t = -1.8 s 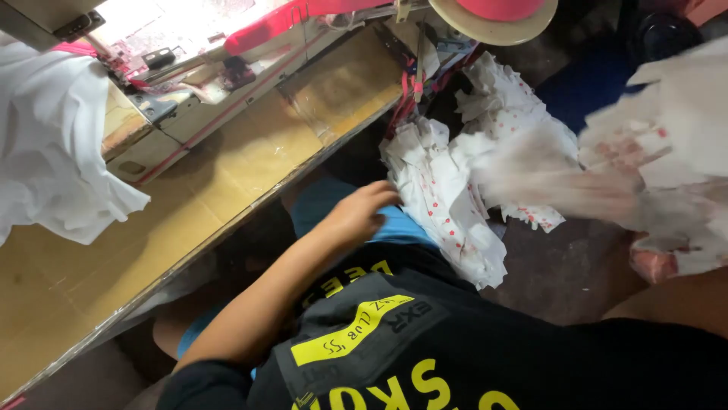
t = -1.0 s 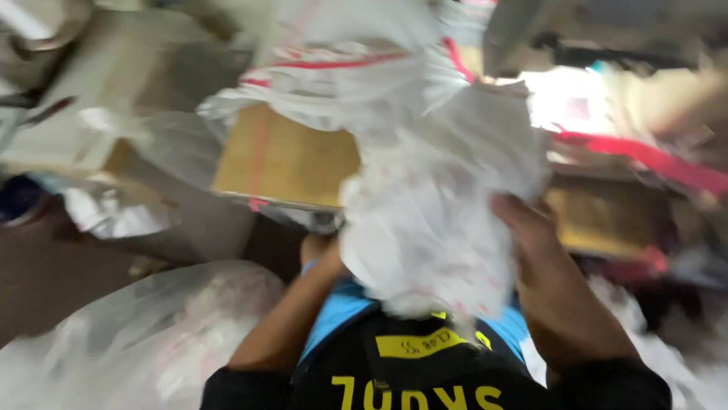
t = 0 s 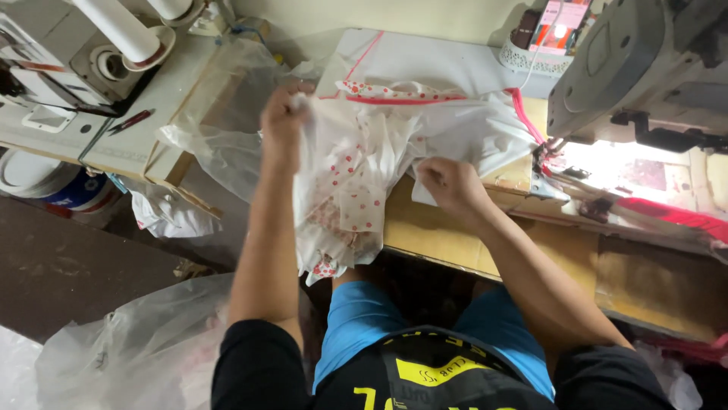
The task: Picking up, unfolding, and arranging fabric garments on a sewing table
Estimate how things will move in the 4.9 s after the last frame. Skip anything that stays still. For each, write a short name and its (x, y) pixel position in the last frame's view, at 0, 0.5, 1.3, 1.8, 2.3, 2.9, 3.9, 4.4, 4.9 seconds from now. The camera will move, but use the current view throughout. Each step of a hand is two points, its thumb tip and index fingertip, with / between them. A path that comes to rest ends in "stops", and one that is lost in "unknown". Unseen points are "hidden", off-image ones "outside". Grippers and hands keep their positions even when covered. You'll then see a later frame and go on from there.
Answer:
white garment with pink trim: (466, 131) (413, 105) stops
white floral sleeveless garment: (336, 154) (333, 191) (461, 225) (453, 209) (492, 209) (490, 187) (500, 187) (508, 166) (511, 177)
left hand: (309, 117)/(313, 89) (281, 182)/(321, 152) (513, 177)/(525, 173) (539, 200)/(552, 171) (533, 173)/(548, 157) (479, 230)/(493, 223) (447, 233)/(447, 208) (494, 168)/(495, 145) (500, 248)/(511, 250)
right hand: (417, 175)/(413, 176) (381, 177)/(388, 136) (500, 242)/(505, 230) (534, 265)/(534, 275) (541, 242)/(539, 252) (617, 365)/(619, 365) (525, 243)/(527, 247) (533, 222)/(533, 220) (574, 285)/(553, 277)

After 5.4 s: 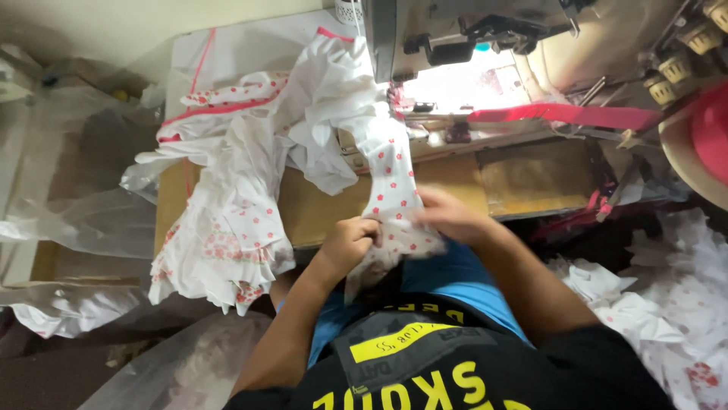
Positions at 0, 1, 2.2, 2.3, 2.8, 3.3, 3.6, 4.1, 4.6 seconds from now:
white floral sleeveless garment: (375, 154) (363, 167) (350, 81) (347, 79) (399, 195) (283, 185) (285, 168) (335, 174) (358, 162)
left hand: (374, 244)/(386, 244) (347, 139)/(355, 129) (340, 68)/(346, 51) (320, 81)/(324, 72) (374, 197)/(366, 176) (321, 228)/(323, 217) (274, 205)/(280, 204) (380, 147)/(392, 123) (396, 130)/(385, 104)
right hand: (413, 211)/(408, 195) (413, 177)/(410, 185) (399, 156)/(393, 131) (400, 165)/(394, 141) (427, 215)/(425, 215) (332, 192)/(315, 189) (334, 244)/(337, 220) (399, 198)/(400, 199) (443, 179)/(442, 173)

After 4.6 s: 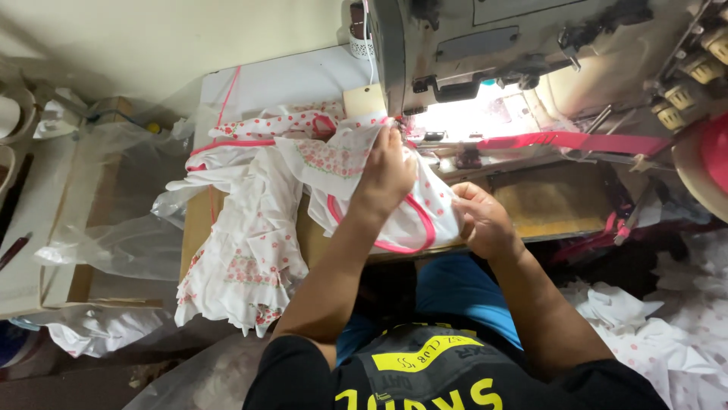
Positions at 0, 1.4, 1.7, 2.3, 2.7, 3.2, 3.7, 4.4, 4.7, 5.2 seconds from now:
white floral sleeveless garment: (370, 188) (367, 157) (361, 129) (341, 134) (324, 138) (334, 112) stops
white floral sleeveless garment: hidden hidden hidden (250, 215) (257, 216) (242, 218) (213, 240) (254, 215) (224, 238) (267, 251)
left hand: (405, 156)/(395, 132) (354, 196)/(360, 192) (346, 138)/(347, 135) (239, 218)/(230, 206) (216, 216)/(215, 210) (201, 218)/(201, 214) (29, 227)/(9, 218) (61, 161)/(48, 161) (40, 195)/(32, 194) (141, 143)/(122, 142)
right hand: (452, 202)/(452, 197) (425, 199)/(425, 167) (415, 169)/(406, 162) (335, 154)/(333, 135) (320, 200)/(313, 200) (257, 195)/(265, 163) (302, 192)/(293, 168) (292, 99)/(286, 75) (237, 180)/(210, 145) (310, 267)/(310, 262)

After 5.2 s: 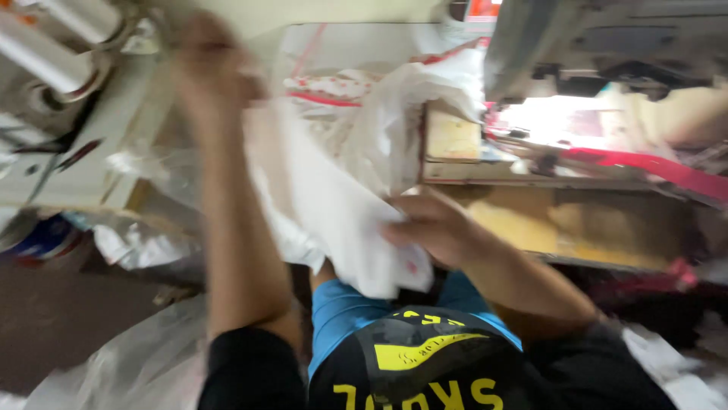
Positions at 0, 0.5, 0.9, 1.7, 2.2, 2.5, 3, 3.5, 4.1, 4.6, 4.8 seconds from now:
white floral sleeveless garment: (341, 205) (390, 194) (390, 200) (433, 152) (420, 139) (419, 140) (433, 156) (425, 151) (422, 144) (414, 122) (403, 119)
left hand: (249, 72)/(235, 66) (465, 159)/(478, 150) (493, 157)/(494, 131) (434, 109)/(436, 89) (465, 192)/(462, 166) (464, 230)/(478, 220) (444, 244)/(464, 242) (423, 237)/(438, 233) (461, 103)/(457, 89) (462, 123)/(470, 106) (453, 108)/(461, 93)
right hand: (382, 229)/(380, 226) (484, 232)/(480, 232) (506, 227)/(504, 233) (484, 186)/(480, 195) (475, 269)/(459, 244) (503, 209)/(496, 179) (589, 237)/(593, 243) (487, 190)/(484, 204) (491, 182)/(487, 193) (487, 169)/(491, 151) (491, 160)/(485, 147)

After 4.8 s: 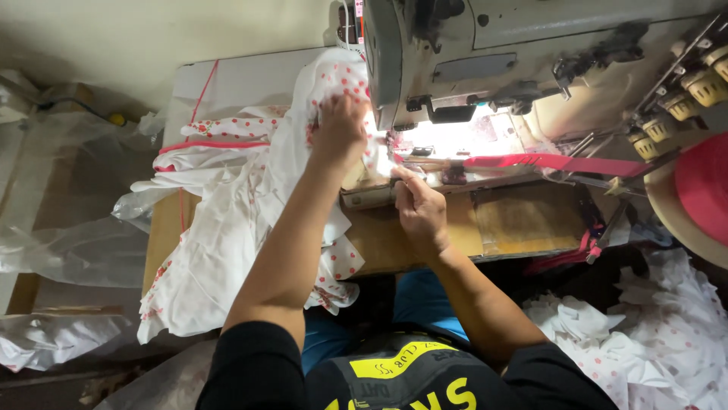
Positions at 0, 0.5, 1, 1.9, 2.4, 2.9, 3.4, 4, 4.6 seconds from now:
white floral sleeveless garment: (313, 148) (332, 194) (367, 225) (295, 223) (316, 215) (338, 212) (336, 195) (338, 195) (336, 187)
left hand: (359, 129)/(364, 113) (349, 231)/(361, 213) (389, 314)/(390, 307) (377, 186)/(385, 161) (396, 178)/(392, 150) (391, 226)/(389, 179) (360, 134)/(360, 112) (346, 253)/(337, 247) (342, 225)/(355, 221)
right hand: (399, 182)/(391, 171) (420, 209)/(389, 199) (503, 192)/(508, 203) (385, 224)/(389, 230) (433, 228)/(432, 230) (432, 244)/(426, 236) (399, 223)/(402, 228) (397, 236)/(394, 229) (417, 223)/(414, 200)

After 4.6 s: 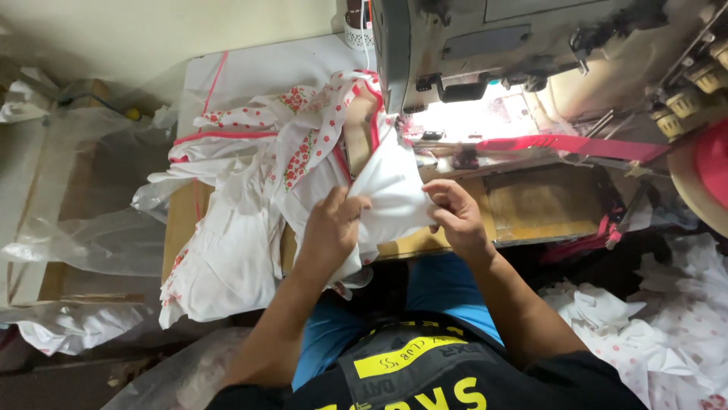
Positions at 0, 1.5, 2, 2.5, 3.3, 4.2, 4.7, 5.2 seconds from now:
white floral sleeveless garment: (347, 171) (313, 105) stops
white floral sleeveless garment: hidden (306, 227) (298, 229) (237, 234) (307, 223) (341, 192) (349, 183) (377, 169)
left hand: (354, 212)/(366, 208) (316, 219)/(320, 228) (277, 184)/(271, 155) (153, 228)/(158, 222) (295, 146)/(295, 145) (398, 180)/(396, 151) (392, 164)/(386, 156) (369, 106)/(373, 85)
right hand: (430, 210)/(426, 186) (335, 231)/(342, 223) (348, 326)/(349, 325) (348, 301)/(338, 282) (367, 262)/(353, 239) (426, 247)/(425, 254) (423, 224)/(417, 227) (418, 197)/(424, 212)

